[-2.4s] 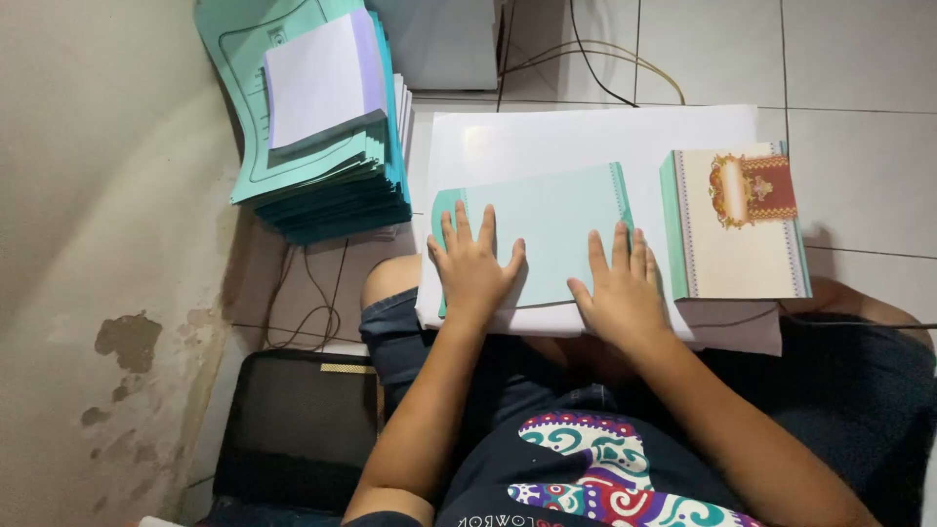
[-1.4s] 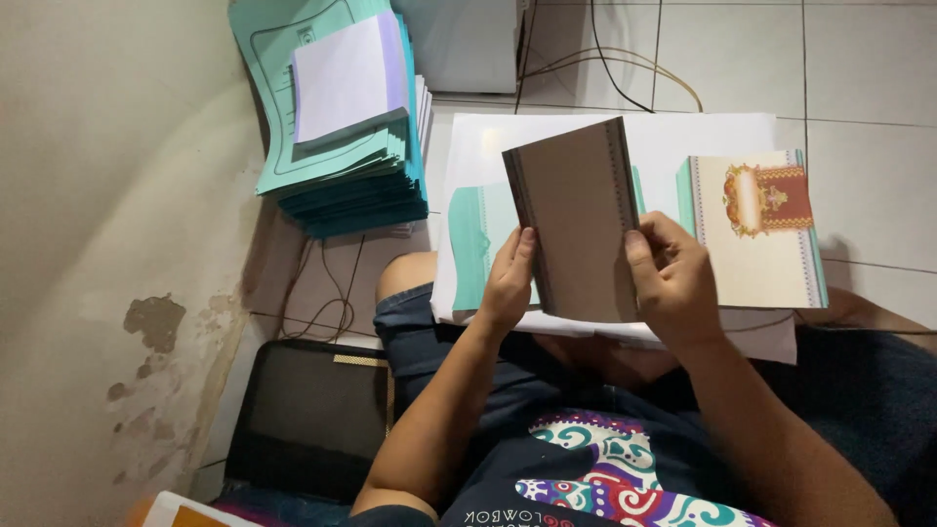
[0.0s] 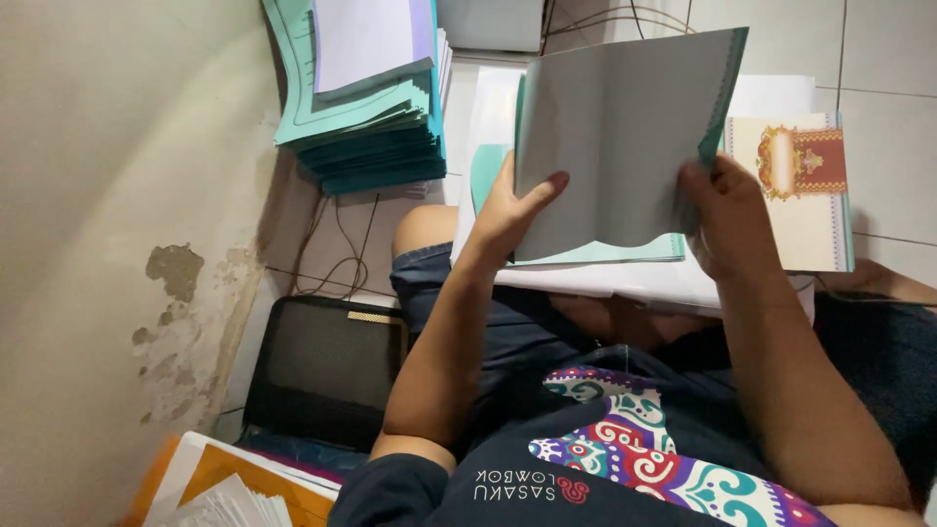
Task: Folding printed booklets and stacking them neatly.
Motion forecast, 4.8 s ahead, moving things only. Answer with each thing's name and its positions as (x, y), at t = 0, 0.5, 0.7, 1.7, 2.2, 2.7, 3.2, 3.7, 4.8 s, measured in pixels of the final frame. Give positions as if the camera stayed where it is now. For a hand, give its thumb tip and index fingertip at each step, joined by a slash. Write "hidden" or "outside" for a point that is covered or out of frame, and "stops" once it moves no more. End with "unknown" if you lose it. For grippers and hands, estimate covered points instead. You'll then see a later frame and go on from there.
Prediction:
cream and mint printed card: (618, 146) (586, 203) (579, 200) (588, 200) (588, 202) stops
left hand: (559, 182)/(545, 150) (523, 232)/(504, 215) (524, 239)/(503, 225) (526, 241)/(499, 211) (514, 227)/(488, 190) (504, 212)/(468, 159) (561, 224)/(537, 186) (554, 198)/(519, 161) (546, 185)/(507, 158)
right hand: (690, 171)/(676, 158) (670, 207)/(680, 203) (665, 196)/(675, 187) (650, 217)/(692, 155) (562, 211)/(577, 167) (565, 211)/(579, 168) (571, 210)/(580, 171) (574, 194)/(584, 153) (596, 200)/(615, 161)

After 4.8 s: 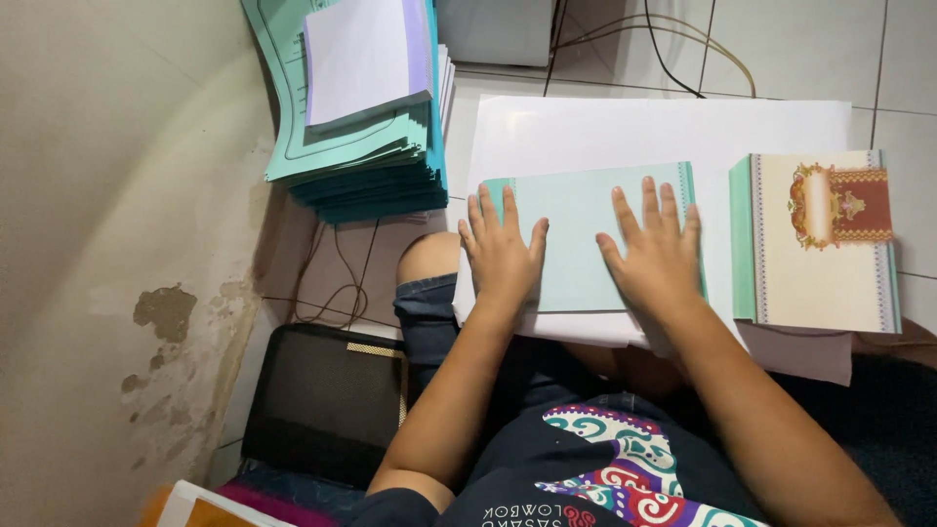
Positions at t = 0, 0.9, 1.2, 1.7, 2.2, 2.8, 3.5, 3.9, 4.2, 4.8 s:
stack of unfolded mint-green cards: hidden (588, 255) (619, 214) (593, 243) hidden hidden hidden hidden hidden hidden
cream and mint printed card: (589, 239) (588, 251) (619, 210) (592, 239) stops
cream and mint printed card: (823, 242) (823, 242) (823, 242) (823, 242) (823, 242) (823, 242) (806, 238) (617, 245) (583, 242) (618, 200)
left hand: (546, 221)/(507, 191) (485, 225)/(492, 193) (472, 221)/(456, 212) (500, 233)/(478, 201) (557, 239)/(529, 201) (530, 238)/(521, 199) (533, 243)/(542, 216) (558, 262)/(580, 234) (574, 263)/(587, 252) (525, 220)/(515, 207)
right hand: (599, 238)/(619, 196) (655, 223)/(704, 192) (759, 219)/(775, 210) (674, 233)/(695, 210) (587, 237)/(583, 199) (629, 258)/(630, 239) (810, 219)/(817, 232) (684, 233)/(673, 250) (623, 259)/(597, 235) (712, 216)/(728, 216)

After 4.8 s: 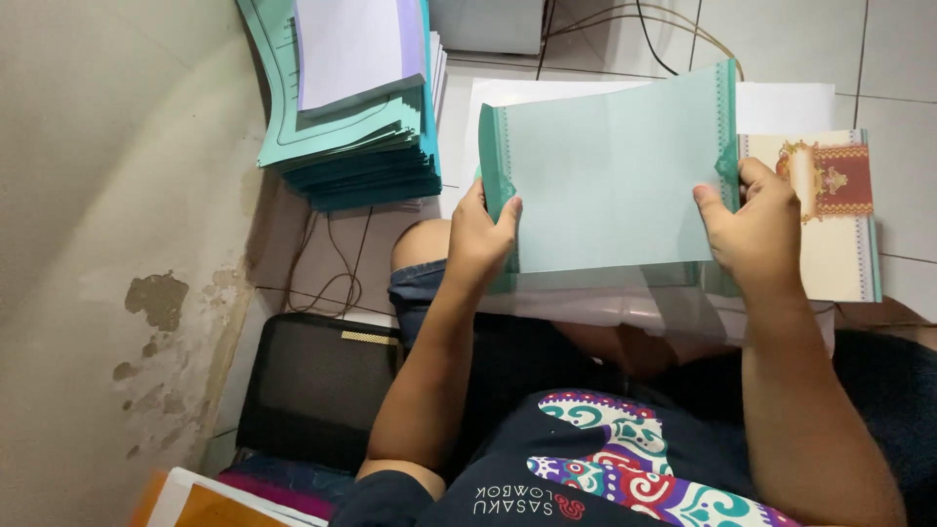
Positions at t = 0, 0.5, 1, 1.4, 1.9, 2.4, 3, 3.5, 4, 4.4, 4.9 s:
cream and mint printed card: (609, 179) (580, 208) (581, 211) (583, 211) (590, 212) (580, 213) (594, 213) stops
left hand: (517, 198)/(507, 187) (510, 220)/(494, 203) (510, 224)/(490, 200) (511, 226)/(491, 200) (514, 227)/(494, 201) (519, 217)/(498, 183) (548, 221)/(519, 183) (551, 198)/(511, 163) (554, 199)/(509, 164) (546, 246)/(522, 206) (563, 205)/(532, 164)
right hand: (701, 192)/(717, 192) (663, 220)/(677, 196) (662, 222)/(676, 196) (663, 222)/(678, 195) (633, 231)/(667, 166) (567, 236)/(581, 187) (562, 205)/(580, 160) (576, 256)/(586, 209) (620, 186)/(660, 147) (582, 222)/(585, 181) (575, 207)/(593, 164)

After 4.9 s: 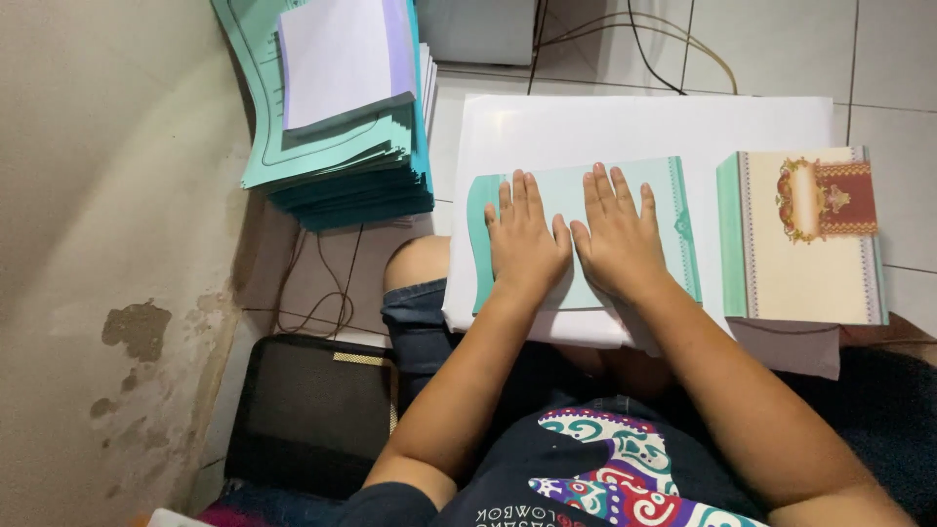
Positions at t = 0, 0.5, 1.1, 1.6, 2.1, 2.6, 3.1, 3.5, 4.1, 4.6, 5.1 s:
cream and mint printed card: (808, 236) (808, 236) (806, 244) (686, 259) (583, 268) (585, 210) (571, 230) (573, 230) (585, 233) (581, 233) (591, 231)
left hand: (560, 222)/(528, 180) (595, 227)/(517, 181) (571, 216)/(525, 190) (571, 243)/(595, 231) (556, 234)/(572, 233) (527, 212)/(487, 189) (511, 238)/(482, 217) (518, 239)/(486, 222) (522, 242)/(488, 224) (522, 243)/(483, 225) (531, 225)/(507, 188)
right hand: (572, 225)/(589, 180) (615, 249)/(661, 215) (727, 232)/(754, 235) (720, 245)/(715, 260) (603, 247)/(604, 238) (668, 225)/(686, 237) (655, 251)/(668, 246) (662, 250)/(672, 243) (631, 252)/(690, 182) (555, 241)/(577, 193) (559, 238)/(577, 192)

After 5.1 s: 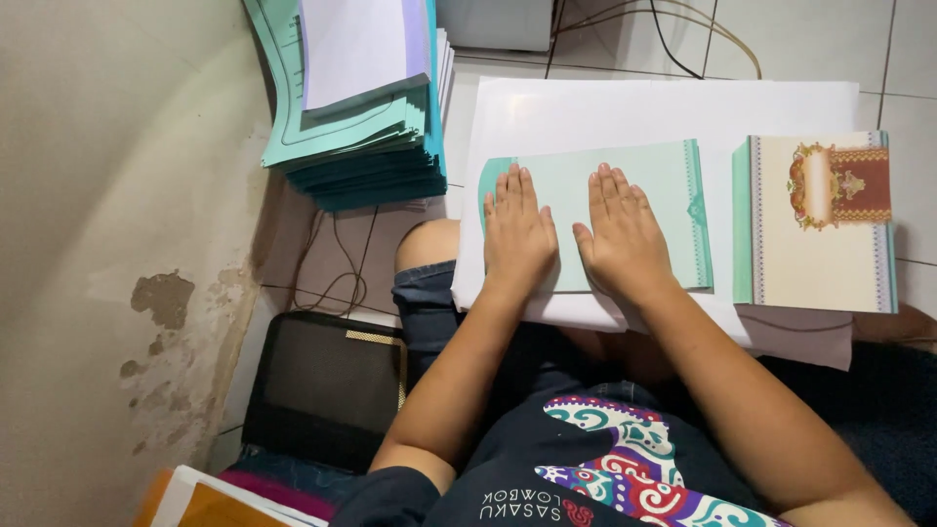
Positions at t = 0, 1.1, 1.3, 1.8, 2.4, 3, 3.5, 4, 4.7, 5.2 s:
cream and mint printed card: (820, 221) (820, 221) (820, 221) (820, 221) (820, 221) (849, 214) (818, 181) (687, 235) (646, 260) (628, 205)
left hand: (548, 211)/(525, 172) (551, 197)/(508, 160) (557, 197)/(520, 157) (574, 204)/(535, 159) (560, 199)/(535, 159) (682, 439)/(657, 430) (680, 306)/(691, 287) (611, 282)/(626, 264) (656, 290)/(609, 233) (534, 229)/(512, 210)
right hand: (576, 224)/(595, 179) (564, 294)/(585, 226) (559, 297)/(586, 228) (576, 301)/(596, 230) (767, 258)/(851, 190) (826, 239)/(858, 232) (862, 255)/(864, 231) (718, 265)/(722, 245) (678, 279)/(640, 262) (701, 232)/(739, 182)

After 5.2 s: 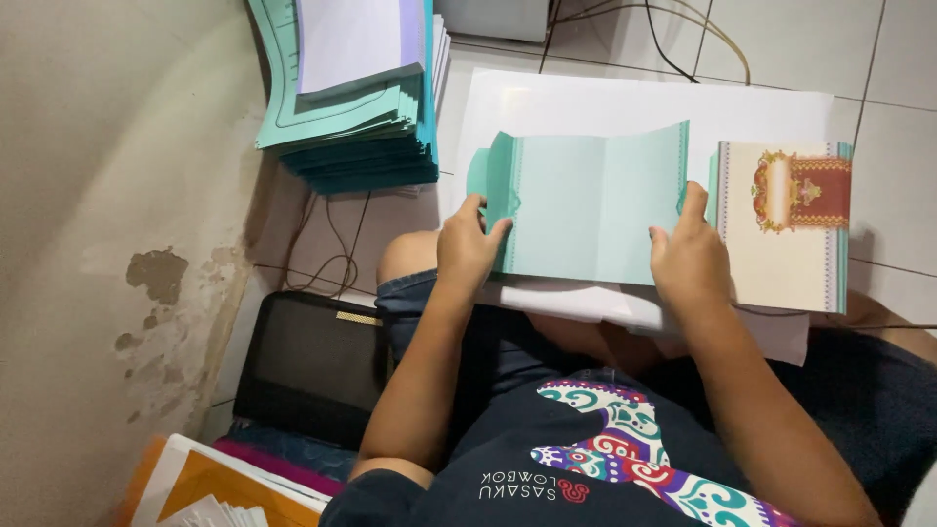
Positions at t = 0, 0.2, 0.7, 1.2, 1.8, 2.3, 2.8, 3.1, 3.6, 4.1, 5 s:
cream and mint printed card: (593, 206) (590, 209) (581, 210) (571, 215) stops
left hand: (508, 226)/(488, 207) (508, 230)/(499, 194) (513, 222)/(490, 194) (533, 232)/(491, 185) (537, 231)/(493, 183) (520, 226)/(503, 193) (542, 226)/(517, 179) (538, 196)/(503, 155) (538, 188)/(503, 154) (535, 194)/(487, 154) (544, 190)/(502, 156)
right hand: (659, 234)/(693, 189) (661, 237)/(694, 171) (668, 230)/(691, 173) (648, 235)/(680, 176) (560, 295)/(561, 226) (569, 252)/(580, 203) (560, 210)/(572, 165) (566, 234)/(576, 189) (592, 220)/(624, 176) (614, 224)/(663, 181) (561, 205)/(574, 161)

